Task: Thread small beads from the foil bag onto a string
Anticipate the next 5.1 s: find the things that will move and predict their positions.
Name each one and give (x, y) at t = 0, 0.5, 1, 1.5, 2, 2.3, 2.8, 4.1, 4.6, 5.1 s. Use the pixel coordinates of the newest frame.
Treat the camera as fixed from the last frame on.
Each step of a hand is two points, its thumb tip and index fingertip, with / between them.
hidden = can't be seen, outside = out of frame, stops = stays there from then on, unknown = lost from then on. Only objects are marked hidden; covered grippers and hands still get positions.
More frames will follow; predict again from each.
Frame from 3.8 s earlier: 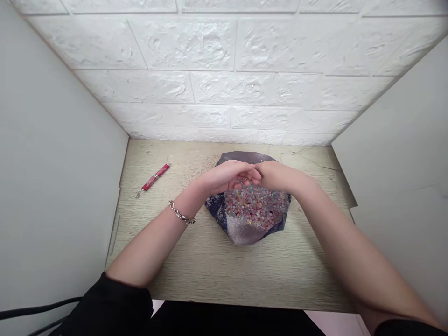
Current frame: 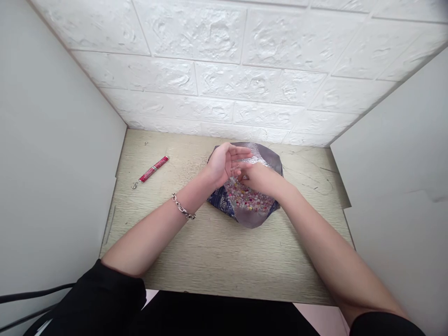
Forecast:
thin needle with string: hidden hidden hidden hidden hidden (247, 159) (254, 158) (254, 158) (256, 162) (256, 168)
left hand: (237, 149)/(249, 153) (235, 142)/(251, 153) (228, 139)/(220, 152) (224, 136)/(215, 154) (240, 142)/(245, 158) (240, 143)/(241, 158) (242, 145)/(244, 149) (261, 163)/(253, 175) (260, 153)/(256, 166) (258, 168)/(255, 175)
right hand: (246, 180)/(241, 183) (250, 177)/(250, 184) (260, 169)/(250, 169) (250, 176)/(242, 180) (253, 167)/(238, 166) (250, 169)/(246, 177) unknown

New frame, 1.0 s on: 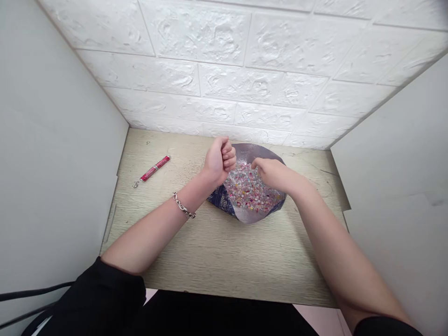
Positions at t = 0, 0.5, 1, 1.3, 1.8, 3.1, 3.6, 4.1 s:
thin needle with string: hidden hidden hidden (249, 159) (256, 159) (256, 159) (258, 163) (258, 169)
left hand: (231, 140)/(222, 153) (227, 137)/(217, 154) (242, 143)/(247, 158) (243, 144)/(243, 158) (244, 146)/(246, 150) (263, 164)/(254, 176) (262, 154)/(258, 166) (259, 169)/(256, 175)
right hand: (262, 170)/(251, 170) (252, 177)/(243, 181) (255, 168)/(240, 166) (252, 169)/(248, 178) unknown

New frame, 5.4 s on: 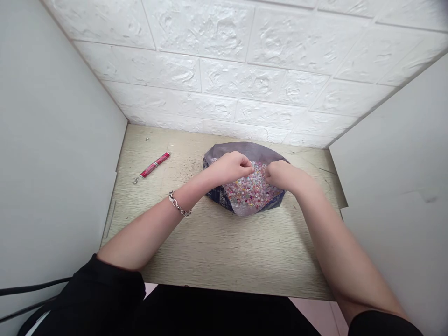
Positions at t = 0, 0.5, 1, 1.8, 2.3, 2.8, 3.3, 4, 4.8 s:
thin needle with string: (255, 169) (256, 169) (260, 165) (259, 164) (256, 166) (258, 166) (258, 152) (252, 151) (259, 168)
left hand: (254, 171)/(245, 178) (255, 171)/(244, 177) (259, 169)/(254, 177) (259, 165)/(255, 174) (257, 168)/(251, 178) (260, 168)/(250, 178) (259, 152)/(247, 163) (256, 149)/(244, 160) (259, 172)/(248, 179)
right hand: (272, 177)/(269, 181) (264, 182)/(264, 181) (268, 169)/(265, 171) (265, 173)/(262, 174) (262, 172)/(259, 176) (259, 173)/(261, 174) (266, 151)/(260, 151) (251, 155)/(252, 154) (261, 169)/(261, 169)

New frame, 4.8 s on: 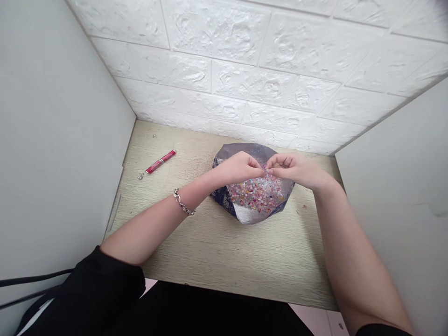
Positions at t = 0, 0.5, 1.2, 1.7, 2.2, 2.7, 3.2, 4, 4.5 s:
thin needle with string: (265, 171) (264, 171) (263, 172) (262, 170) (264, 166) (277, 148) (272, 155) (266, 163) (261, 155)
left hand: (265, 174)/(254, 181) (263, 175)/(252, 180) (261, 176)/(249, 179) (263, 171)/(249, 177) (267, 151)/(262, 171) (262, 143)/(266, 173) (263, 145)/(267, 176) (271, 163)/(264, 173) (263, 156)/(259, 164)
right hand: (267, 172)/(266, 172) (267, 173)/(265, 174) (265, 175)/(264, 176) (263, 173)/(261, 173) (264, 167)/(266, 171) (279, 149)/(281, 154) (331, 123)/(330, 137) (266, 166)/(265, 168) (279, 137)/(266, 149)

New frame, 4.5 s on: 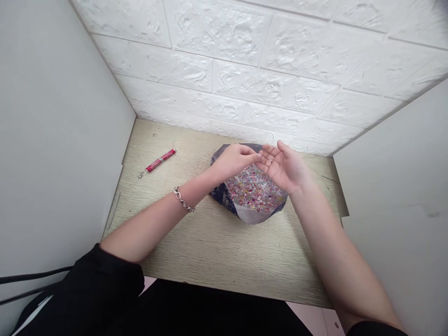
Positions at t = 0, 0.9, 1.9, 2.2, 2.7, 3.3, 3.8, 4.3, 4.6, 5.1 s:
right hand: (279, 138)/(266, 149) (270, 142)/(259, 145) (263, 158)/(261, 155) (263, 159)/(265, 155) (262, 162)/(267, 156) (261, 165)/(265, 159) (263, 162)/(266, 158) (265, 161)/(267, 156) (264, 161)/(266, 157) (260, 164)/(262, 160)

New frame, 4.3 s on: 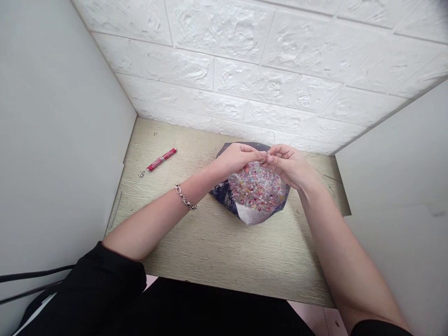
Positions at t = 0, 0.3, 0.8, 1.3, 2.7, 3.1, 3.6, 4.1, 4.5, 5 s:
thin needle with string: (267, 155) (266, 155) (264, 158) (264, 157) hidden hidden (278, 165) (283, 165) (280, 164) (271, 167)
left hand: (268, 154)/(262, 163) (268, 155)/(262, 164) (268, 155)/(257, 167) (268, 157)/(257, 167) (265, 148)/(284, 181) (263, 146)/(289, 175) (270, 157)/(272, 156) (265, 142)/(281, 172) (274, 164)/(277, 173) (275, 167)/(264, 171)
right hand: (267, 160)/(269, 155) (266, 160)/(268, 155) (262, 163)/(264, 159) (266, 161)/(266, 165) (349, 113)/(322, 115) (344, 115)/(317, 121) (289, 165)/(287, 169) (293, 163)/(293, 169) (290, 165)/(289, 171) (278, 167)/(272, 173)

